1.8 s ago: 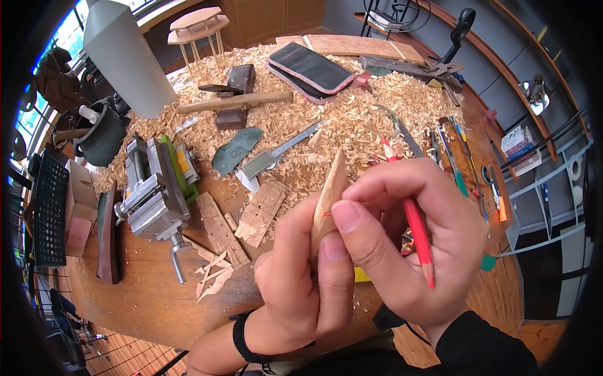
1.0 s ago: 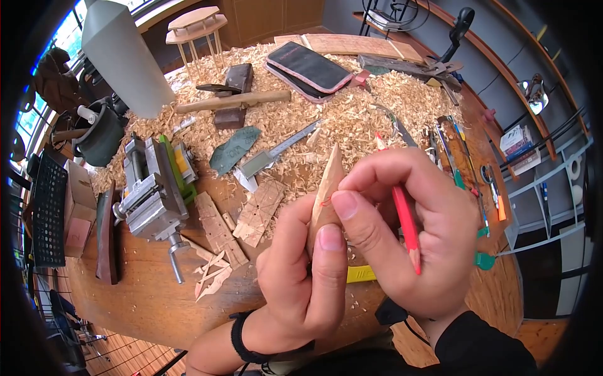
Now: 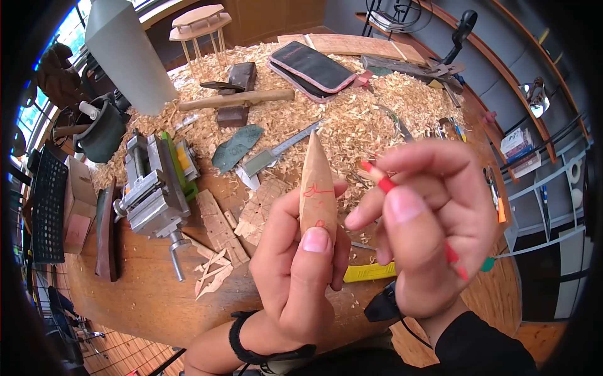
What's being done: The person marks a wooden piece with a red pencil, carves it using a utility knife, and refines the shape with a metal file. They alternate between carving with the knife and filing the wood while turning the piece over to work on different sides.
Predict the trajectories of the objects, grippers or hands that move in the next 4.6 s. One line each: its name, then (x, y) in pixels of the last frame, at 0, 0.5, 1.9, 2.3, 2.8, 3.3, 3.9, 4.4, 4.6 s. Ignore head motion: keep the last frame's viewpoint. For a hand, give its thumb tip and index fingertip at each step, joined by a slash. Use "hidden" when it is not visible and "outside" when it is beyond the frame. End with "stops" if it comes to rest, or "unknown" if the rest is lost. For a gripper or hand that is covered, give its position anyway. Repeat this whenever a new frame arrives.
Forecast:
pointed wooden piece: (318, 199) (320, 213) (319, 215) (325, 224) (313, 223) (318, 225) (314, 229) stops
red pencil: (415, 216) (386, 259) (377, 271) (378, 286) (378, 282) (376, 278) (372, 293) (369, 285) (370, 284)
left hand: (316, 219)/(331, 178) (313, 238)/(318, 181) (321, 248)/(322, 196) (322, 256)/(321, 206) (314, 257)/(320, 207) (318, 254)/(321, 203) (310, 262)/(315, 204) (308, 258)/(313, 199) (309, 258)/(308, 199)
right hand: (401, 188)/(386, 156) (341, 259)/(354, 225) (326, 267)/(352, 241) (319, 286)/(343, 258) (321, 268)/(347, 247) (312, 277)/(340, 246) (308, 291)/(331, 265) (318, 280)/(347, 250) (315, 280)/(344, 255)

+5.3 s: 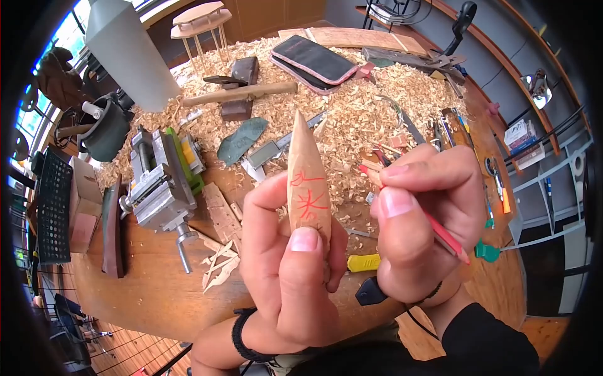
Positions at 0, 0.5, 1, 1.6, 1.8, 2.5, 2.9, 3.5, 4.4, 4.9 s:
pointed wooden piece: (309, 191) (323, 194) (337, 200) (362, 207) (376, 206) (318, 197) (327, 201) (328, 218) (340, 219) (339, 221)
red pencil: (421, 214) (400, 258) (395, 248) (420, 156) (433, 153) (396, 247) (407, 239) (409, 255) (407, 266) (397, 265)
left hand: (307, 213)/(294, 164) (318, 224)/(312, 178) (334, 238)/(326, 180) (338, 220)/(369, 212) (349, 232)/(385, 215) (320, 234)/(343, 208) (328, 233)/(346, 202) (339, 253)/(344, 227) (349, 225)/(378, 233) (344, 232)/(385, 228)
right hand: (382, 199)/(397, 174) (349, 246)/(373, 216) (352, 241)/(377, 216) (384, 128)/(342, 137) (367, 150)/(360, 132) (351, 250)/(381, 215) (361, 244)/(389, 207) (353, 245)/(390, 217) (353, 260)/(389, 230) (340, 262)/(377, 232)

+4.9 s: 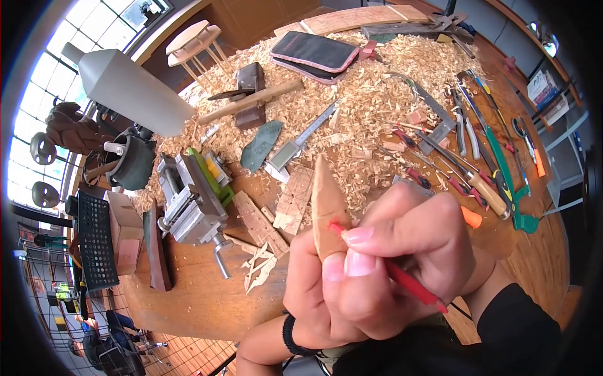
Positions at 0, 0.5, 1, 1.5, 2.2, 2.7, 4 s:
pointed wooden piece: (330, 226) (327, 223) (326, 217) (325, 214) (320, 207) (317, 203) (323, 204)
red pencil: (390, 268) (391, 265) (388, 264) (384, 264) (394, 249) (406, 251) (378, 267)
left hand: (342, 233)/(372, 231) (349, 238)/(360, 242) (342, 233)/(355, 239) (348, 241)/(360, 249) (327, 285)/(337, 263) (314, 229)/(328, 197) (328, 245)/(341, 191)
right hand: (336, 265)/(357, 238) (340, 257)/(362, 225) (336, 257)/(359, 228) (332, 259)/(351, 234) (343, 226)/(355, 204) (359, 238)/(373, 207) (333, 254)/(345, 239)

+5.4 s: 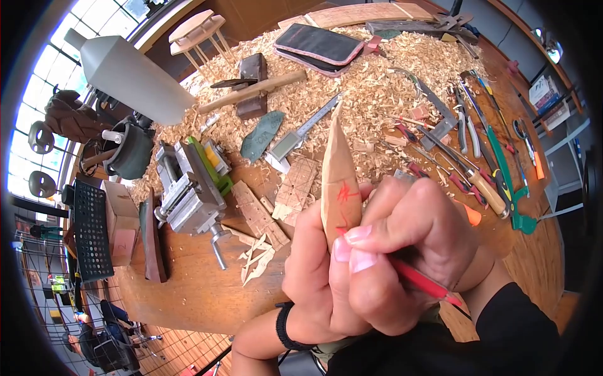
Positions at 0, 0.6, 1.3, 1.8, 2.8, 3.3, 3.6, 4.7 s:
pointed wooden piece: (341, 199) (331, 206) (339, 203) (336, 200) (337, 206) (331, 209) (335, 209) (339, 201)
red pencil: (400, 269) (390, 269) (391, 271) (402, 276) (408, 269) (390, 271) (391, 275) (449, 178)
left hand: (355, 248)/(347, 185) (354, 263)/(350, 188) (348, 252)/(342, 194) (333, 246)/(340, 183) (329, 241)/(335, 184) (334, 246)/(337, 190) (354, 248)/(341, 198) (350, 241)/(351, 191)
right hand: (342, 253)/(359, 234) (337, 258)/(349, 232) (337, 264)/(351, 236) (346, 263)/(360, 240) (353, 259)/(381, 231) (333, 266)/(345, 240) (342, 249)/(354, 238) (407, 117)/(356, 107)

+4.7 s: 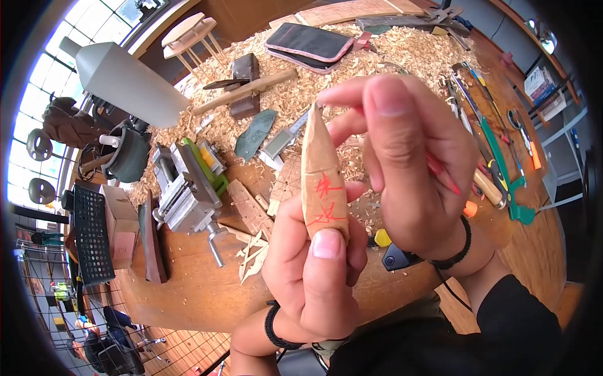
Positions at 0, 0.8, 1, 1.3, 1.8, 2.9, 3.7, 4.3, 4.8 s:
pointed wooden piece: (323, 190) (363, 278) (359, 323) (377, 299) (364, 289) (375, 287) (370, 289) (369, 287) (375, 286)
red pencil: (429, 160) (460, 224) (413, 300) (429, 281) (421, 262) (422, 252) (437, 194) (425, 198) (425, 198)
yellow utility knife: (382, 238) (382, 238) (382, 238) (382, 238) (382, 238) (382, 238) (382, 238) (388, 238) (411, 242)
left hand: (332, 226)/(337, 181) (377, 298)/(373, 251) (379, 320)/(359, 299) (383, 306)/(373, 295) (372, 294)/(361, 280) (384, 292)/(366, 280) (379, 294)/(363, 286) (376, 294)/(361, 284) (382, 293)/(362, 281)
right hand: (379, 100)/(334, 97) (377, 255)/(351, 230) (366, 317)/(362, 297) (405, 282)/(397, 278) (429, 272)/(409, 247) (405, 271)/(412, 253) (441, 212)/(435, 207) (410, 244)/(408, 224) (421, 254)/(428, 232)

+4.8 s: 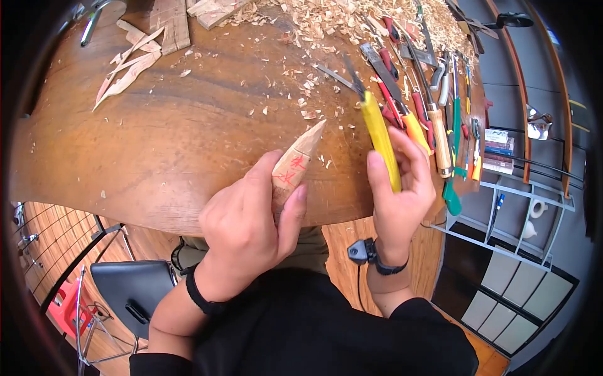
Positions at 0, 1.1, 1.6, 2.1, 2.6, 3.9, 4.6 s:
pointed wooden piece: (292, 169) (298, 160) (287, 152) (282, 176) (281, 183) (288, 180) (287, 176)
yellow utility knife: (375, 125) (345, 183) (333, 187) (332, 193) (333, 206) (341, 220) (337, 215)
left hand: (298, 188)/(276, 151) (299, 182)/(279, 134) (287, 178)/(278, 147) (289, 195)/(275, 161) (283, 208)/(273, 178) (293, 205)/(278, 170) (290, 201)/(280, 168)
right hand: (370, 155)/(390, 132) (364, 206)/(357, 179) (344, 211)/(359, 184) (343, 218)/(356, 178) (347, 238)/(349, 186) (349, 253)/(356, 198) (350, 251)/(356, 195)

